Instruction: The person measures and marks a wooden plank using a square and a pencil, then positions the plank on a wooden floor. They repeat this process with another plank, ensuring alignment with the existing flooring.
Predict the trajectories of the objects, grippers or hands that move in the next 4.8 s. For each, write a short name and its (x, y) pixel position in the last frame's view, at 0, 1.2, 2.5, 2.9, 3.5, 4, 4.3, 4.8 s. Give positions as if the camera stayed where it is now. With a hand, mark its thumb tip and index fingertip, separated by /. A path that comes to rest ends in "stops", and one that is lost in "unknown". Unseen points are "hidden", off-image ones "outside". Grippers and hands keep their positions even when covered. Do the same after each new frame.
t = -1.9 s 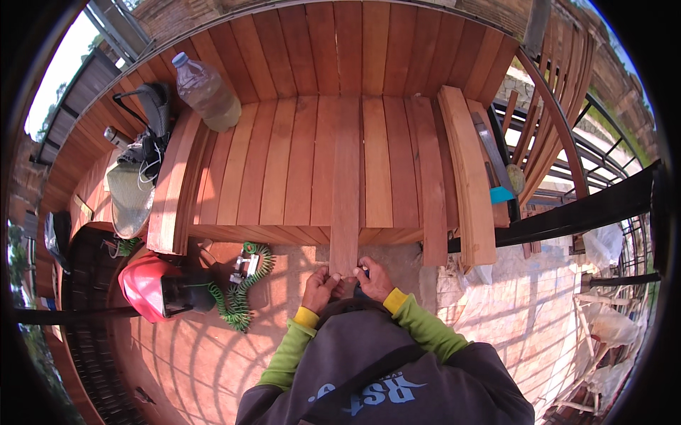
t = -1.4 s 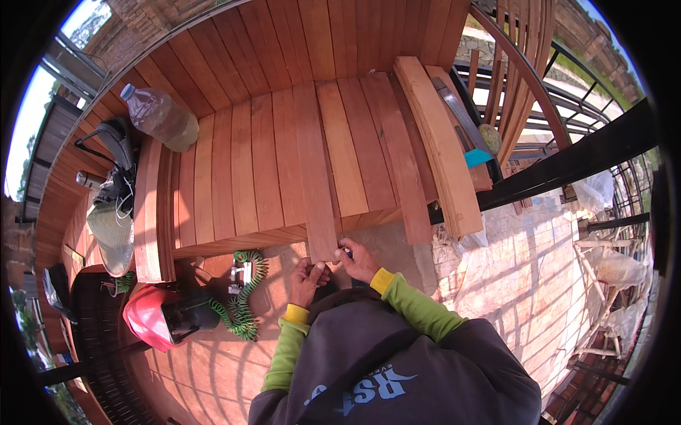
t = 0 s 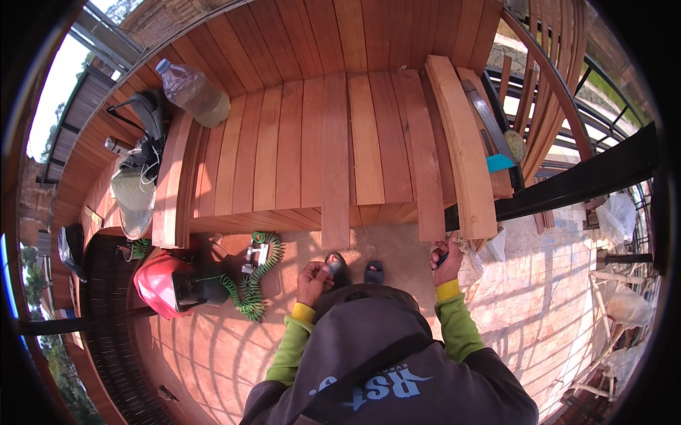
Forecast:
reddish-brown wooden plank: (421, 152) (421, 152) (422, 151) (425, 151) (406, 162) (363, 170) (339, 165) (325, 161)
dark pencil: (442, 258) (455, 232) (451, 215) (453, 212) (430, 240) (398, 249) (372, 242) (340, 238)
left hand: (326, 268)/(327, 268) (338, 249)/(332, 247) (331, 266)/(327, 262) (332, 268)/(330, 264) (320, 271)/(319, 269) (317, 264)/(317, 261) (311, 234)/(315, 233) (309, 184)/(321, 191)
right hand: (454, 235)/(443, 238) (442, 223)/(441, 227) (440, 210)/(437, 211) (439, 200)/(437, 219) (421, 227)/(419, 245) (385, 238)/(383, 253) (359, 231)/(357, 243) (329, 226)/(329, 244)

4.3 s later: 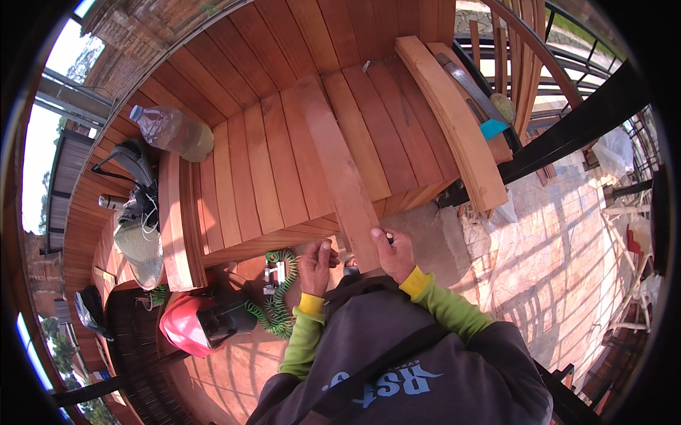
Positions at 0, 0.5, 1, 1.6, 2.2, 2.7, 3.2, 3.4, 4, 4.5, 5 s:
reddish-brown wooden plank: (338, 168) (323, 167) (321, 167) (323, 163) (325, 172) (323, 170) (322, 169) (323, 170) (322, 170) (327, 165) (327, 166)
dark pencil: (389, 237) (357, 241) (353, 234) (364, 248) (365, 262) (360, 261) (358, 261) (359, 260) (358, 260) (366, 262) (368, 262)
left hand: (327, 243)/(330, 241) (314, 195)/(326, 199) (315, 185)/(323, 187) (319, 181)/(324, 183) (322, 178)/(325, 187) (324, 175)/(320, 193) (325, 175)/(323, 189) (325, 176)/(322, 189) (324, 175)/(322, 190) (327, 178)/(322, 196) (325, 180)/(320, 197)
right hand: (375, 229)/(375, 242) (343, 231)/(347, 249) (340, 221)/(344, 239) (351, 241)/(353, 248) (352, 248)/(346, 259) (352, 250)/(350, 254) (352, 251)/(349, 256) (353, 250)/(350, 257) (352, 249)/(349, 255) (356, 251)/(351, 258) (358, 250)/(351, 263)

